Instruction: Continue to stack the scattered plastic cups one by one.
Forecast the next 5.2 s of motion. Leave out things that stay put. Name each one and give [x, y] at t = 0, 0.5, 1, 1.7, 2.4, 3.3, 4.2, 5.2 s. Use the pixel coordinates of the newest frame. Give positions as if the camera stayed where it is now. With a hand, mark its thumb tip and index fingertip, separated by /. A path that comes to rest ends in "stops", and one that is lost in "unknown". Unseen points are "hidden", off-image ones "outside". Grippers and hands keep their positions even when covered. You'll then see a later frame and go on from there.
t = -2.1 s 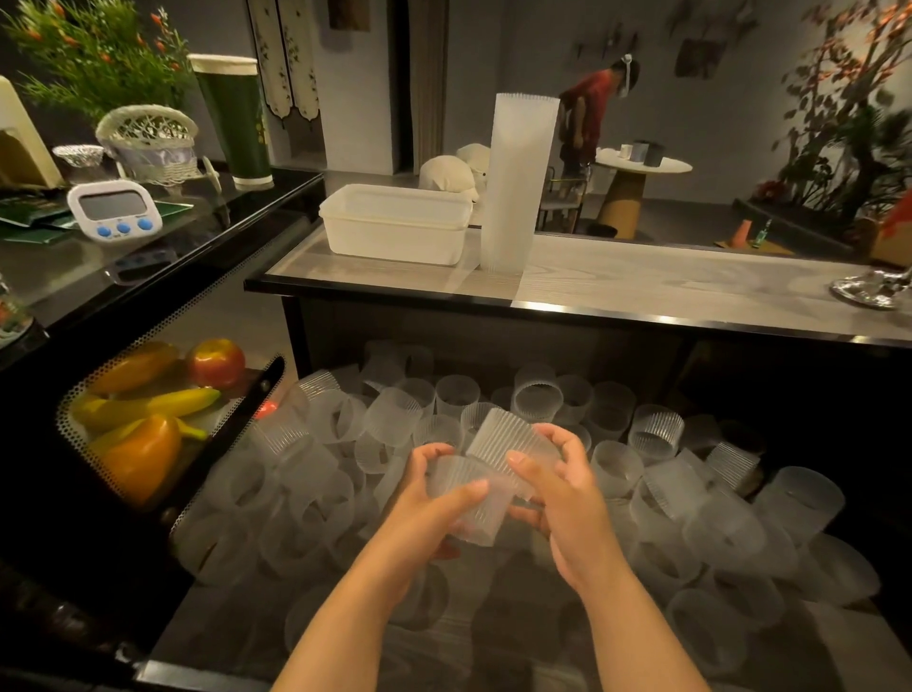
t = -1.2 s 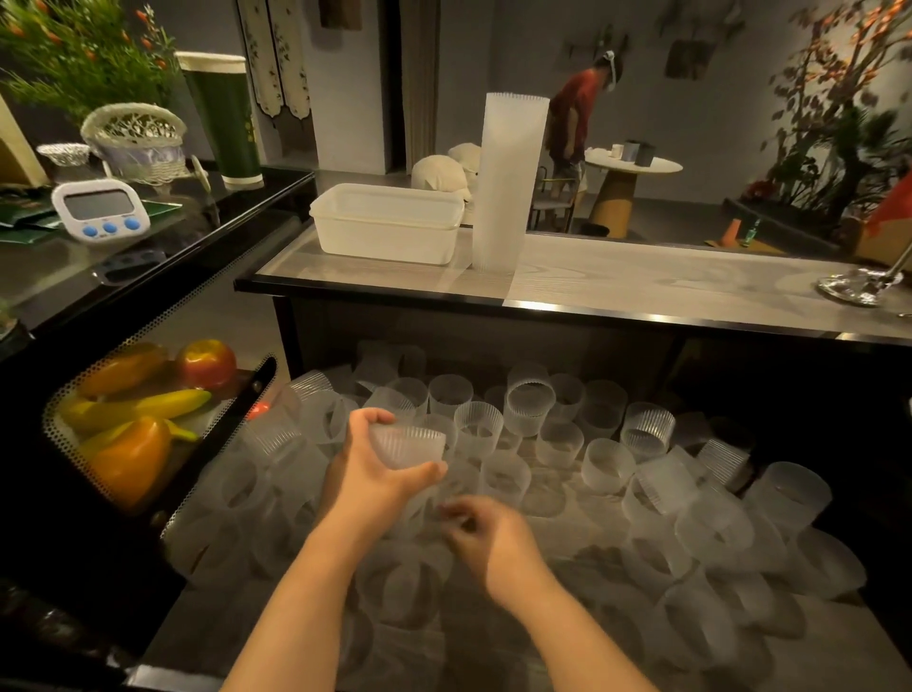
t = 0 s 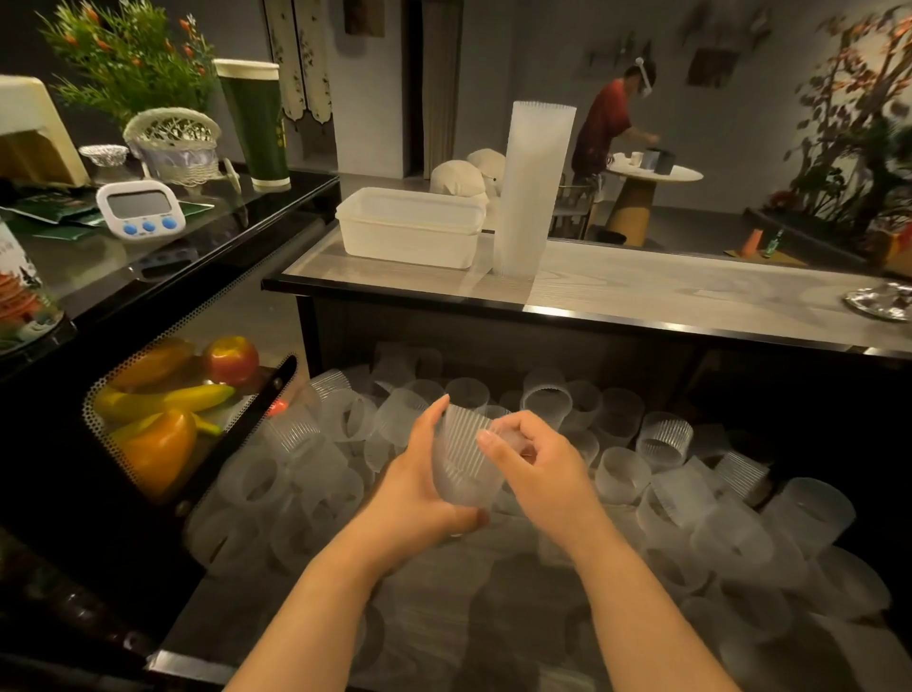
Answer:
stack of ribbed translucent plastic cups: [465, 475] [429, 444] [361, 437] [412, 465] [481, 482] [487, 447] [496, 456] [468, 460]
ribbed translucent plastic cup: [472, 442] [436, 434] hidden hidden hidden hidden hidden hidden
ribbed translucent plastic cup: hidden hidden hidden [464, 556] [502, 453] hidden hidden hidden
ribbed translucent plastic cup: [546, 407] [546, 407] [546, 407] [546, 407] [546, 407] [549, 407] [511, 426] hidden
left hand: [490, 517]/[448, 391] [460, 489]/[413, 384] [392, 446]/[343, 386] [439, 501]/[401, 408] [497, 528]/[478, 414] [513, 484]/[487, 408] [516, 495]/[489, 410] [486, 496]/[454, 412]
right hand: [483, 430]/[484, 435] [438, 422]/[432, 400] [393, 507]/[389, 507] [461, 573]/[474, 535] [475, 449]/[471, 420] [566, 398]/[573, 382] [526, 419]/[501, 397] [499, 432]/[497, 433]

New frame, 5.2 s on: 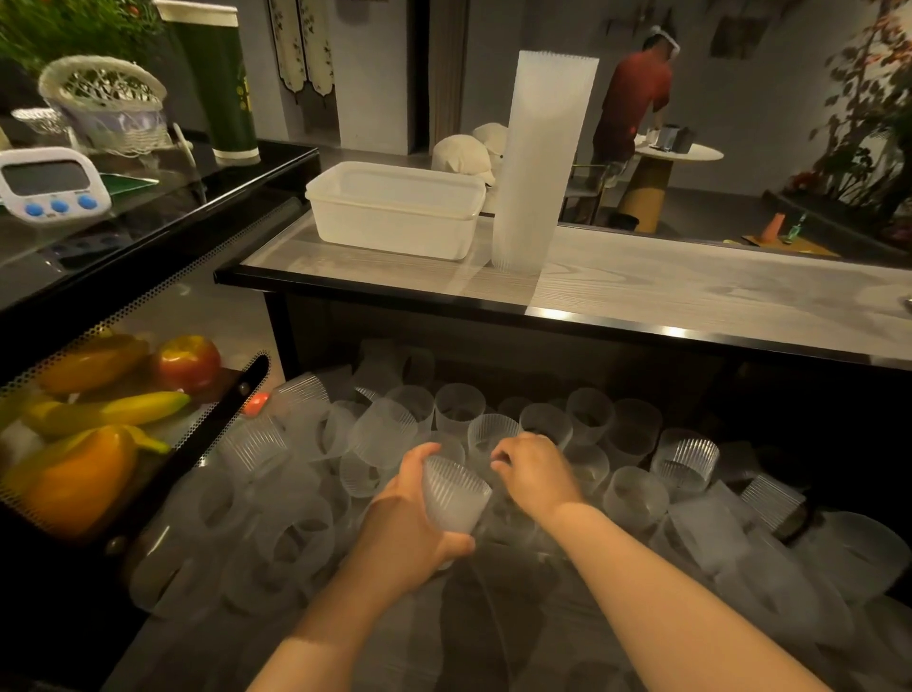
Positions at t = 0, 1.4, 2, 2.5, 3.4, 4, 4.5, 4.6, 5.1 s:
stack of ribbed translucent plastic cups: [455, 497] [427, 477] [395, 466] [451, 480] [390, 477] [330, 467] [380, 496] [390, 500] [374, 485]
ribbed translucent plastic cup: [493, 441] [431, 465] hidden hidden hidden hidden hidden hidden hidden
ribbed translucent plastic cup: hidden hidden [455, 450] [475, 420] [392, 463] hidden hidden hidden hidden
ribbed translucent plastic cup: hidden hidden hidden hidden hidden [397, 533] [452, 415] [430, 423] [378, 470]
left hand: [475, 542]/[440, 437] [454, 514]/[407, 423] [429, 502]/[361, 403] [479, 533]/[433, 422] [422, 514]/[362, 405] [366, 500]/[301, 404] [407, 538]/[353, 419] [419, 541]/[361, 419] [400, 533]/[347, 414]
right hand: [495, 453]/[492, 453] [464, 449]/[450, 426] [462, 454]/[458, 452] [508, 408]/[495, 410] [404, 437]/[371, 428] [389, 535]/[399, 518] [472, 406]/[465, 392] [451, 413]/[442, 395] [386, 455]/[367, 449]

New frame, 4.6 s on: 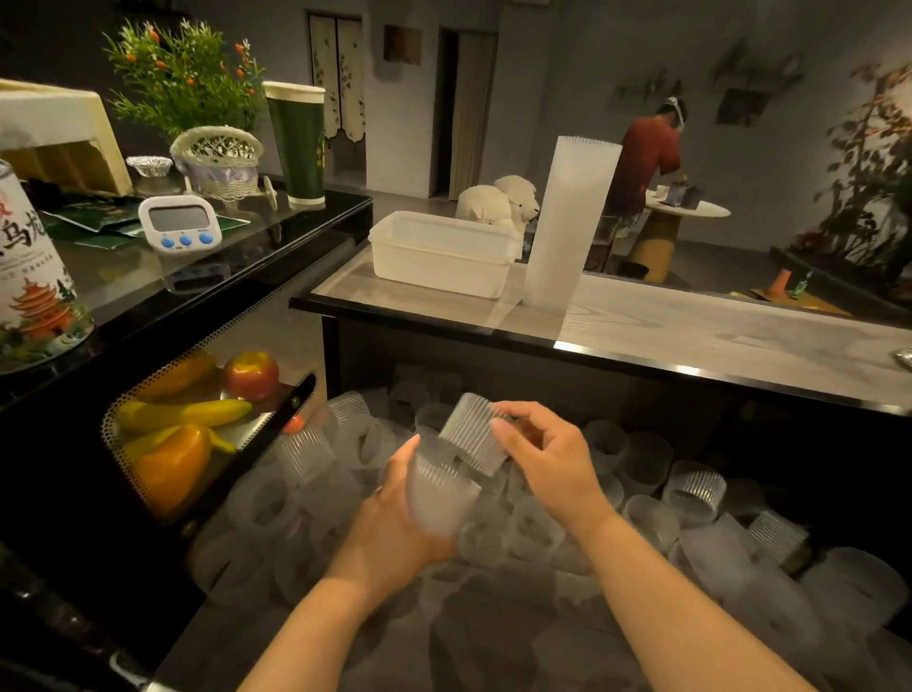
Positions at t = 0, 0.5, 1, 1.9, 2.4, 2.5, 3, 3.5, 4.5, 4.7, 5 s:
stack of ribbed translucent plastic cups: [440, 497] [425, 484] [399, 496] [417, 496] [453, 512] [458, 514] [450, 518] [438, 498] [451, 505] [466, 508] [484, 515]
ribbed translucent plastic cup: [477, 432] [431, 470] hidden hidden hidden hidden hidden hidden hidden hidden hidden
ribbed translucent plastic cup: hidden hidden [424, 452] [480, 430] [506, 432] [498, 437] [473, 464] [444, 481] hidden hidden hidden
ribbed translucent plastic cup: hidden hidden hidden hidden hidden hidden hidden hidden [520, 454] [506, 457] [501, 466]
left hand: [465, 532]/[416, 427] [446, 528]/[405, 422] [423, 537]/[380, 437] [433, 541]/[399, 436] [464, 563]/[437, 445] [474, 566]/[442, 443] [473, 571]/[433, 438] [457, 545]/[425, 431] [464, 561]/[438, 437] [481, 556]/[448, 430] [501, 568]/[471, 434]
right hand: [495, 425]/[488, 409] [440, 457]/[422, 452] [430, 455]/[440, 423] [475, 439]/[490, 390] [517, 420]/[496, 440] [513, 438]/[493, 450] [494, 473]/[470, 483] [459, 439]/[447, 447] [542, 443]/[542, 459] [526, 439]/[521, 430] [517, 448]/[508, 429]

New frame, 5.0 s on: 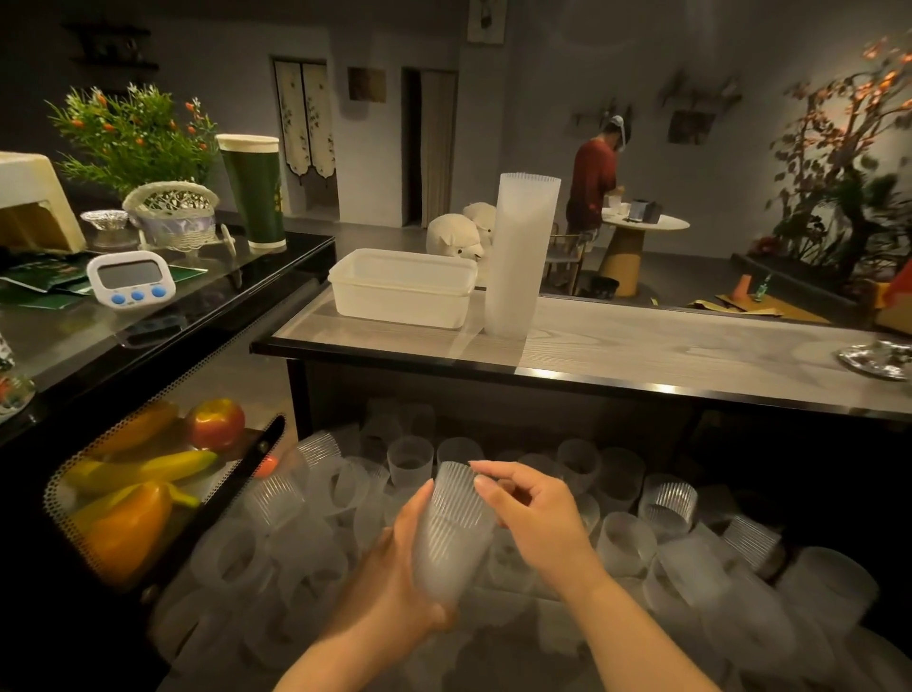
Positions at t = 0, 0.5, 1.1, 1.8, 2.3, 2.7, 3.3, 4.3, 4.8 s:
stack of ribbed translucent plastic cups: [449, 552] [463, 529] [447, 509] [484, 528] [529, 545] [511, 517] [472, 513] [530, 536] [561, 557]
ribbed translucent plastic cup: [513, 561] [514, 558] [515, 555] [546, 480] [539, 486] [513, 496] hidden hidden hidden
ribbed translucent plastic cup: [537, 481] [537, 481] [537, 481] hidden hidden hidden [541, 481] [543, 476] [571, 534]
left hand: [470, 605]/[431, 470] [485, 586]/[452, 467] [478, 563]/[427, 451] [497, 586]/[470, 466] [537, 608]/[511, 469] [522, 571]/[487, 445] [493, 573]/[450, 457] [542, 598]/[505, 465] [576, 631]/[535, 483]
right hand: [478, 480]/[467, 461] [482, 496]/[462, 475] [515, 585]/[511, 560] [570, 459]/[575, 497] [553, 466]/[550, 479] [540, 472]/[510, 452] [536, 505]/[531, 471] [562, 453]/[553, 446] [601, 506]/[570, 505]

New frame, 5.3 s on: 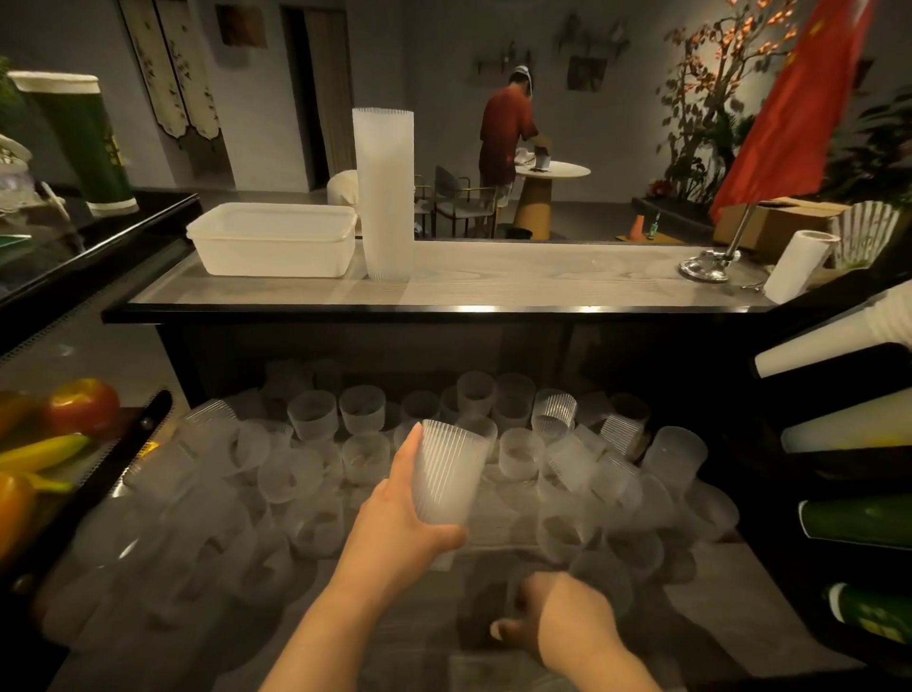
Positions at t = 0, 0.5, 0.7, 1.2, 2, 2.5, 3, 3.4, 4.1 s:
stack of ribbed translucent plastic cups: [449, 472] [449, 468] [458, 471] [489, 482] [477, 471] [468, 474] [472, 488] [490, 488] [507, 477]
ribbed translucent plastic cup: [539, 599] [511, 517] [529, 448] [520, 423] hidden hidden hidden hidden hidden
ribbed translucent plastic cup: [564, 531] [564, 531] [564, 531] [564, 531] [564, 531] [561, 524] [525, 465] [521, 430] hidden
left hand: [468, 533]/[414, 418] [465, 524]/[419, 413] [469, 528]/[433, 415] [496, 539]/[466, 423] [493, 528]/[447, 423] [486, 533]/[439, 428] [480, 544]/[450, 440] [494, 547]/[468, 438] [514, 538]/[483, 432]
right hand: [486, 625]/[511, 597] [524, 522]/[530, 533] [547, 442]/[542, 443] [555, 408]/[545, 404] [554, 478]/[546, 473] [564, 519]/[556, 519] [540, 471]/[535, 472] [548, 422]/[535, 434] [561, 431]/[538, 443]

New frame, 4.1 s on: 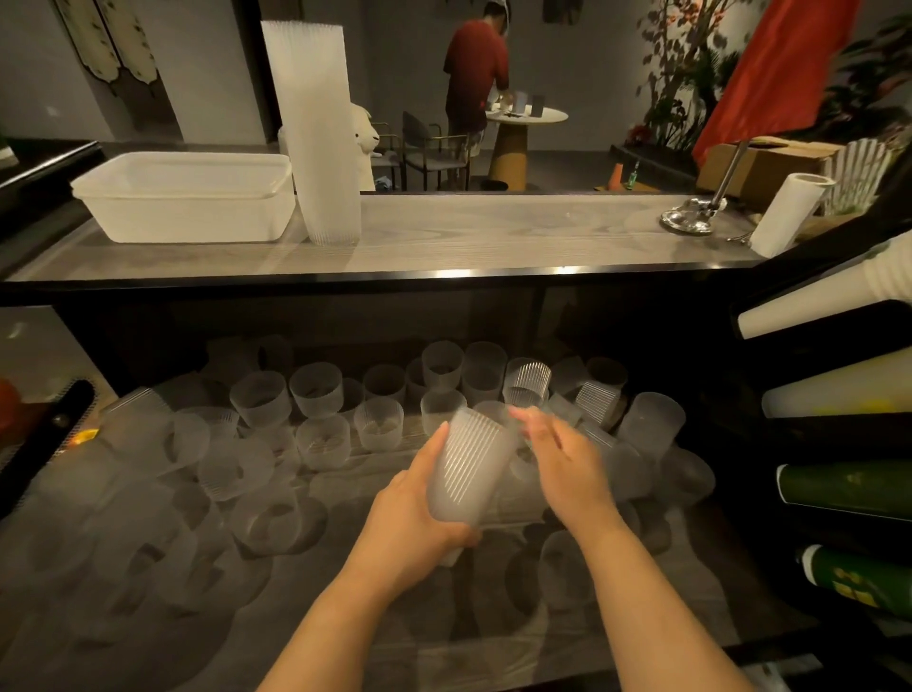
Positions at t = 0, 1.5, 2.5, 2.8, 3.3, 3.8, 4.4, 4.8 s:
stack of ribbed translucent plastic cups: [470, 467] [453, 452] [446, 455] [460, 462] [464, 464] [464, 442] [439, 444] [443, 444]
ribbed translucent plastic cup: [570, 569] [570, 569] [526, 468] [515, 372] [498, 401] [474, 409] hidden hidden
ribbed translucent plastic cup: [542, 434] [542, 434] [542, 434] [542, 434] hidden hidden [536, 425] [544, 415]
left hand: [479, 533]/[443, 417] [472, 520]/[428, 408] [458, 524]/[415, 411] [468, 535]/[433, 415] [473, 541]/[440, 419] [479, 509]/[434, 399] [455, 509]/[407, 407] [457, 510]/[410, 406]
right hand: [530, 412]/[506, 425] [483, 385]/[456, 374] [539, 467]/[544, 477] [537, 376]/[537, 361] [521, 381]/[512, 360] [500, 381]/[478, 359] [511, 439]/[538, 391] [567, 391]/[565, 381]

